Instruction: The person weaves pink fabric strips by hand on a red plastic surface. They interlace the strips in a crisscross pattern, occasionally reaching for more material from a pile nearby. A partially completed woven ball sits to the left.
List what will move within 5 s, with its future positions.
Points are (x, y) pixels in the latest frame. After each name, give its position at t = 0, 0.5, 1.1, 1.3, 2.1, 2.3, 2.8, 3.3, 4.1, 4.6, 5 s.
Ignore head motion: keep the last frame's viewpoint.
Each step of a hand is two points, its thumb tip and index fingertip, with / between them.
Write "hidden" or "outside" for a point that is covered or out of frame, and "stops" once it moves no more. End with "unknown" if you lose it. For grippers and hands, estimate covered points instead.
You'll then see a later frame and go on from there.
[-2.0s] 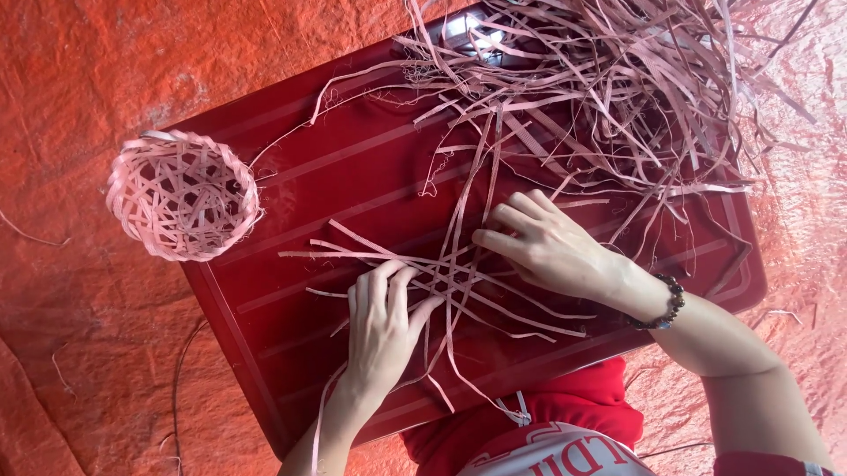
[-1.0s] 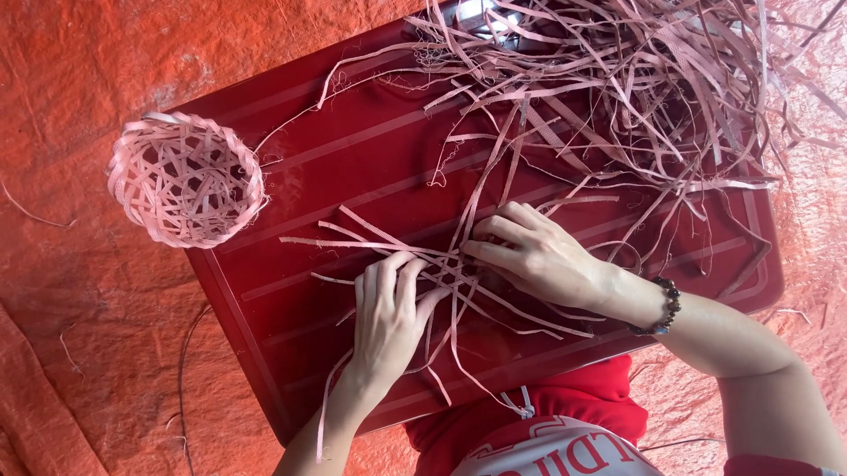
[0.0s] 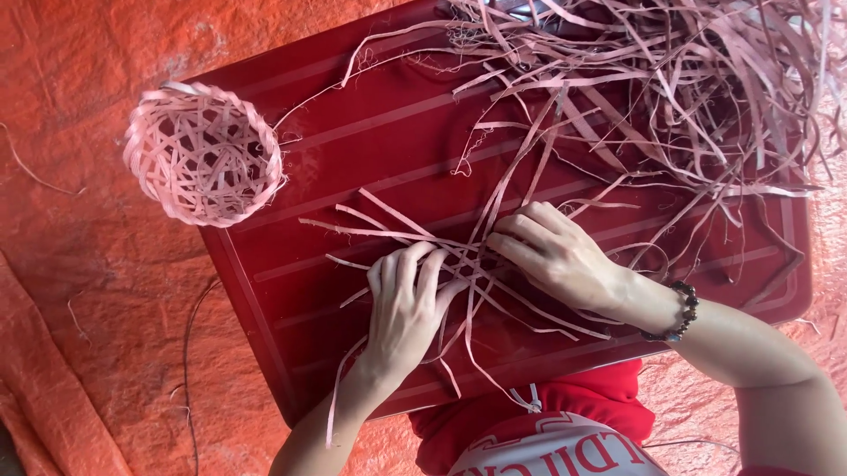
left hand: (466, 284)/(445, 256) (466, 284)/(441, 253) (466, 283)/(442, 255) (465, 282)/(442, 241) (478, 286)/(494, 264) (483, 278)/(513, 266) (464, 249)/(464, 214) (467, 255)/(477, 247) (456, 257)/(476, 225) (471, 297)/(458, 250) (458, 287)/(457, 251)
right hand: (505, 244)/(489, 242) (482, 256)/(486, 238) (484, 253)/(483, 247) (484, 253)/(483, 245) (497, 247)/(483, 236) (495, 253)/(490, 252) (492, 252)/(477, 251) (503, 250)/(488, 258) (483, 245)/(487, 234) (491, 234)/(469, 222) (486, 243)/(468, 235)

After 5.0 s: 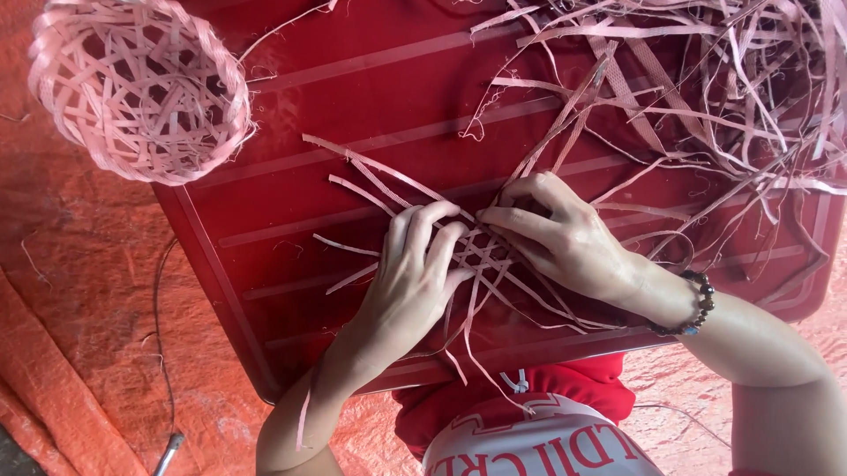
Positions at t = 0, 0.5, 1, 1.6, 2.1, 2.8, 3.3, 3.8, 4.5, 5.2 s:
left hand: (461, 271)/(465, 232) (452, 265)/(468, 226) (432, 259)/(468, 223) (456, 257)/(464, 226) (440, 248)/(464, 225) (452, 249)/(463, 225) (436, 237)/(447, 221) (470, 263)/(465, 224) (445, 237)/(467, 221) (442, 234)/(467, 220)
right hand: (501, 227)/(482, 217) (494, 255)/(487, 221) (492, 267)/(483, 220) (494, 257)/(493, 218) (491, 257)/(491, 221) (491, 255)/(492, 223) (499, 257)/(493, 215) (511, 251)/(501, 220) (524, 243)/(498, 217) (516, 242)/(498, 214)

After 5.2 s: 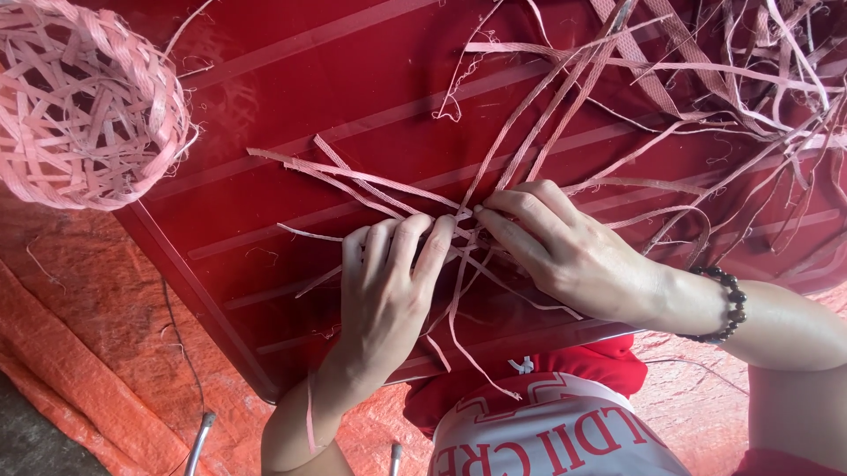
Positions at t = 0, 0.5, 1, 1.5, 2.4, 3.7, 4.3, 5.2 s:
flat woven lattice of pink strips: (464, 238) (466, 237) (467, 239) (479, 239) (483, 243) (452, 289) (417, 288) (451, 234)
left hand: (418, 236)/(445, 218) (423, 236)/(448, 221) (425, 238)/(445, 225) (433, 244)/(448, 229) (441, 252)/(443, 227) (417, 281)/(407, 275) (390, 315)/(376, 304) (426, 262)/(414, 256)
right hand: (503, 238)/(481, 208) (506, 241)/(480, 210) (508, 239)/(480, 211) (549, 211)/(516, 189) (533, 209)/(536, 205) (767, 217)/(783, 78) (590, 249)/(560, 235) (529, 274)/(539, 283)

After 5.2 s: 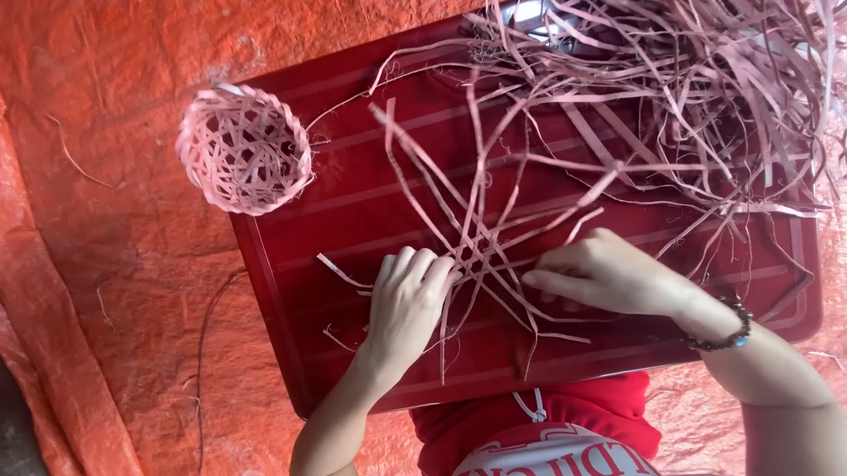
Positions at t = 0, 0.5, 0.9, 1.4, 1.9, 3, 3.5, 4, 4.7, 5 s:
left hand: (457, 275)/(448, 267) (448, 301)/(440, 266) (446, 277)/(447, 258) (449, 278)/(454, 269) (446, 280)/(453, 271) (451, 273)/(465, 238) (442, 268)/(463, 243) (436, 268)/(465, 241) (432, 284)/(473, 239) (442, 281)/(474, 241)
right hand: (533, 278)/(541, 290) (511, 262)/(495, 239) (494, 255)/(490, 243) (498, 257)/(495, 255) (497, 255)/(494, 256) (496, 249)/(488, 223) (492, 251)/(485, 233) (495, 254)/(488, 234) (542, 229)/(541, 206) (576, 190)/(582, 180)

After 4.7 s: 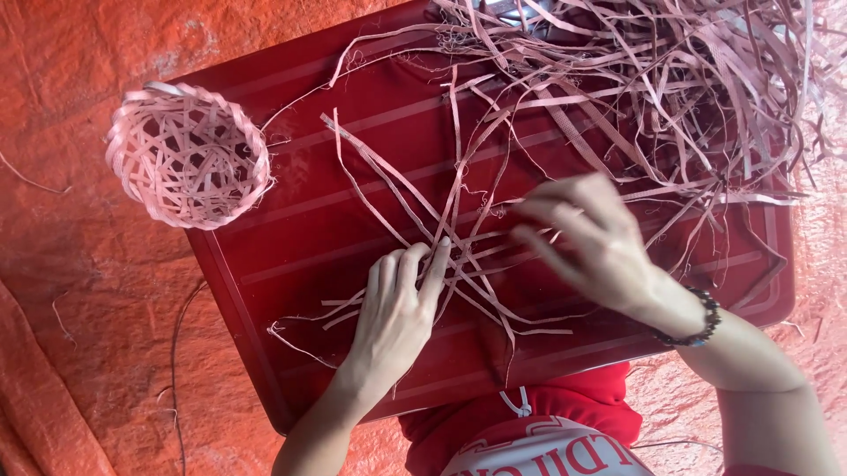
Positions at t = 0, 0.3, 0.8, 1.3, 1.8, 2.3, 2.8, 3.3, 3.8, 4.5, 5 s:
single long pink strip: hidden hidden (718, 205) (819, 196) (500, 317) (493, 274) (508, 252) (519, 236) (524, 253) (540, 219) (593, 161)
left hand: (407, 290)/(448, 242) (418, 286)/(449, 245) (429, 281)/(445, 248) (425, 287)/(444, 249) (472, 371)/(473, 290) (408, 287)/(434, 258) (388, 270)/(412, 245) (374, 265)/(397, 239) (377, 287)/(375, 261) (365, 298)/(356, 243) (397, 294)/(407, 255)
right hand: (519, 232)/(517, 208) (553, 186)/(559, 175) (784, 98)/(781, 109) outside (507, 326)/(488, 321) (499, 270)/(497, 266) (510, 249)/(510, 249) (528, 233)/(531, 234) (523, 256)/(530, 250) (539, 224)/(552, 224) (601, 171)/(602, 166)

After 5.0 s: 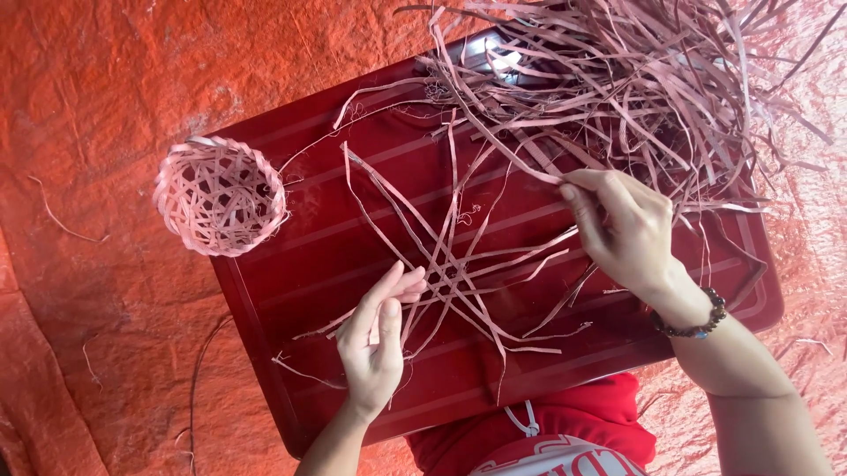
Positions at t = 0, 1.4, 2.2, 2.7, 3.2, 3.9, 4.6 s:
flat woven lattice of pink strips: (445, 278) (453, 288) (455, 286) (457, 288) (455, 291) (459, 299) (457, 301)
single long pink strip: (559, 181) (488, 251) (484, 233) (497, 239) (487, 244) (552, 230) (467, 245)
left hand: (392, 303)/(400, 269) (432, 293)/(433, 253) (432, 290)/(429, 254) (438, 288)/(437, 256) (436, 289)/(434, 253) (433, 288)/(444, 273) (423, 294)/(441, 285)
right hand: (566, 189)/(567, 185) (489, 254)/(477, 262) (491, 236)/(485, 246) (504, 246)/(494, 249) (489, 251)/(484, 259) (574, 230)/(567, 229) (472, 253)/(464, 259)

